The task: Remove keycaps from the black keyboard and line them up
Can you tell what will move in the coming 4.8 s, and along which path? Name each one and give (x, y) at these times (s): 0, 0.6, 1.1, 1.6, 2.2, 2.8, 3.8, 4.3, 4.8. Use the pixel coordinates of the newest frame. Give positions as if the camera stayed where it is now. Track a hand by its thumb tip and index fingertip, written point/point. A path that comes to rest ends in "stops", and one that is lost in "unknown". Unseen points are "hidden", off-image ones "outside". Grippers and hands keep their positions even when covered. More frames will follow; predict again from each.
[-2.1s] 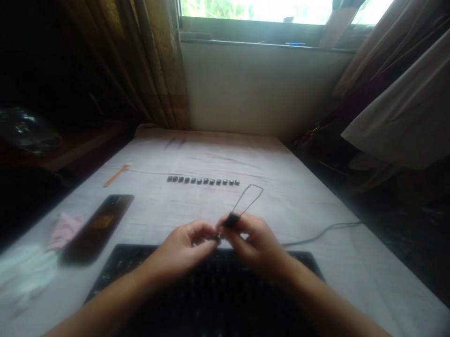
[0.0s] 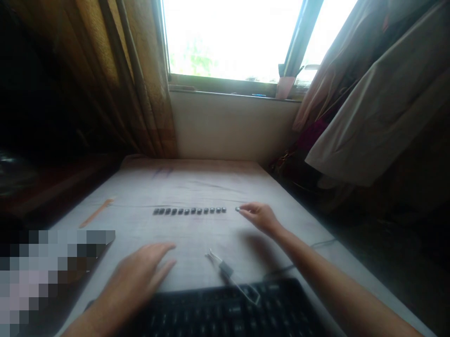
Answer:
wire keycap puller with black handle: (226, 270) (226, 270) (226, 270) (226, 270) (227, 267) (241, 235) (258, 227) (255, 229) (262, 245)
left hand: (170, 260)/(173, 248) (169, 267)/(168, 260) stops
right hand: (241, 211)/(238, 210) (234, 210)/(231, 209) (233, 210)/(231, 208) (238, 214)/(235, 211) (227, 276)/(223, 258) (237, 232)/(230, 232) (252, 228)/(253, 236) (246, 239)/(245, 234) (252, 257)/(252, 261)

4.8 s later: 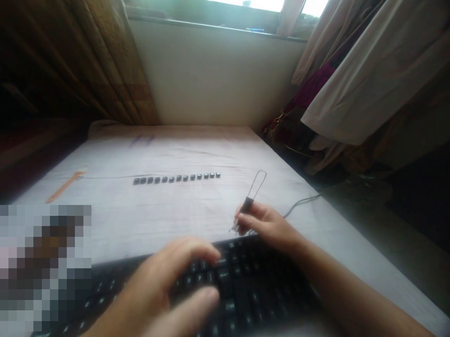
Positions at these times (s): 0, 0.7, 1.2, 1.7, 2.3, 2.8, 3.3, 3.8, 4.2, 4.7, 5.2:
wire keycap puller with black handle: (247, 205) (241, 221) (238, 233) (235, 236) (235, 230) (246, 209) (251, 208) (250, 221) (245, 221) stops
black keycap: hidden hidden hidden hidden hidden hidden hidden hidden (233, 240) (201, 244) (199, 246)
left hand: (196, 300)/(203, 259) (199, 272)/(203, 247) (198, 273)/(203, 248) (198, 275)/(202, 247) (198, 278)/(202, 248) (200, 278)/(204, 248) (199, 274)/(205, 249) (198, 275)/(204, 250) (199, 273)/(205, 249) (201, 251)/(204, 253) (200, 247)/(206, 256)
right hand: (235, 216)/(236, 220) (234, 232)/(233, 233) (232, 239)/(233, 246) (231, 240)/(232, 247) (231, 237)/(236, 245) (238, 220)/(237, 226) (255, 213)/(251, 215) (247, 234)/(241, 229) (236, 245)/(231, 242) (201, 245)/(205, 245) (200, 250)/(199, 243)

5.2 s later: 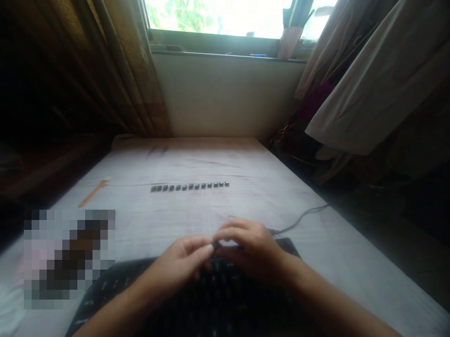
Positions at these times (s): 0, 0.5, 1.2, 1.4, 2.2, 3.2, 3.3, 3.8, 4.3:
wire keycap puller with black handle: (256, 225) (256, 225) (256, 225) (256, 225) (256, 225) (264, 210) (269, 205) (274, 220) (269, 236)
black keycap: (216, 244) (240, 202) (232, 183) stops
left hand: (216, 247)/(220, 256) (199, 243)/(204, 236) (199, 246)/(202, 245) (199, 247)/(202, 246) (200, 248)/(203, 246) (202, 251)/(203, 247) (203, 254)/(204, 246) (220, 304)/(223, 250) (217, 294)/(223, 249)
right hand: (217, 248)/(215, 243) (242, 205)/(239, 203) (232, 183)/(233, 181) (232, 183)/(232, 180) (238, 187)/(238, 185) (265, 220)/(263, 221) (263, 215)/(262, 217) (258, 226)/(258, 227) (254, 241)/(251, 244)

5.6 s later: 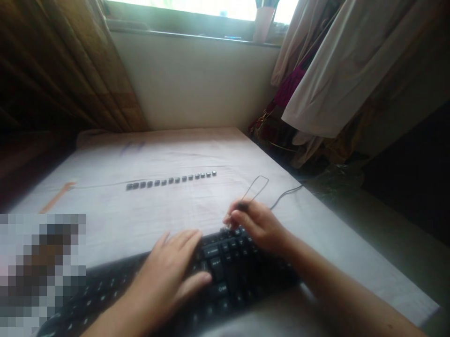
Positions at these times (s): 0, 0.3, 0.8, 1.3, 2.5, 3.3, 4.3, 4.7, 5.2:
wire keycap puller with black handle: (242, 208) (231, 225) (222, 238) (214, 254) hidden hidden (212, 243) stops
black keycap: (225, 230) (207, 241) (198, 248) (191, 236) (196, 245) (229, 189) (219, 171) stops
left hand: (202, 273)/(204, 238) (204, 262)/(207, 243) (201, 255)/(205, 248) (192, 242)/(193, 236) (199, 250)/(208, 239) (190, 249)/(195, 234) (190, 253)/(197, 239) (192, 250)/(198, 239) (192, 249)/(199, 239)
right hand: (232, 212)/(230, 216) (221, 233)/(217, 235) (218, 242)/(206, 241) (213, 250)/(212, 253) (207, 246)/(201, 240) (233, 193)/(230, 192) (220, 172)/(221, 169) stops

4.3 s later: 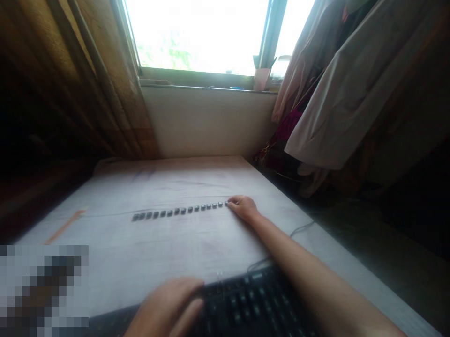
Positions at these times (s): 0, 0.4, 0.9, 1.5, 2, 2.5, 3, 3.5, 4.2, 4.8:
wire keycap puller with black handle: (221, 294) (221, 294) (221, 294) (221, 294) (221, 294) (214, 293) (219, 283) (227, 230) (273, 236) (260, 255)
left hand: (194, 307)/(203, 287) (197, 302)/(204, 287) (197, 301)/(206, 287) (199, 301)/(207, 288) (200, 301)/(208, 287) (201, 303)/(210, 292) (200, 302)/(210, 292) (198, 300)/(207, 289) stops
right hand: (228, 203)/(228, 200) (228, 204)/(227, 203) (228, 204)/(229, 200) (237, 211)/(233, 210) (236, 234)/(231, 234) (229, 290)/(220, 291) (228, 280)/(224, 293) (237, 239)/(235, 239) (262, 245)/(261, 243) (253, 267)/(252, 266)

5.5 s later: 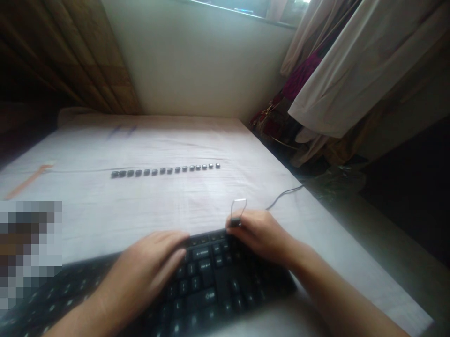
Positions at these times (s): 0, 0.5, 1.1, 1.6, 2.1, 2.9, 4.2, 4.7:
wire keycap puller with black handle: (236, 222) (236, 217) (237, 210) (197, 216) (205, 230) (200, 243) stops
black keycap: hidden hidden (225, 237) (184, 243) (178, 235) (179, 241) (224, 164) (224, 164)
left hand: (183, 252)/(190, 239) (182, 251)/(190, 239) (183, 254)/(190, 240) (186, 257)/(187, 243) (177, 240)/(183, 235) (182, 245)/(182, 242) (175, 236)/(183, 239) (174, 235)/(183, 239)
right hand: (230, 227)/(232, 233) (232, 223)/(236, 230) (227, 222)/(229, 231) (186, 232)/(185, 242) (203, 222)/(191, 222) (201, 238)/(189, 232) (225, 166)/(223, 165) (224, 166)/(225, 162)

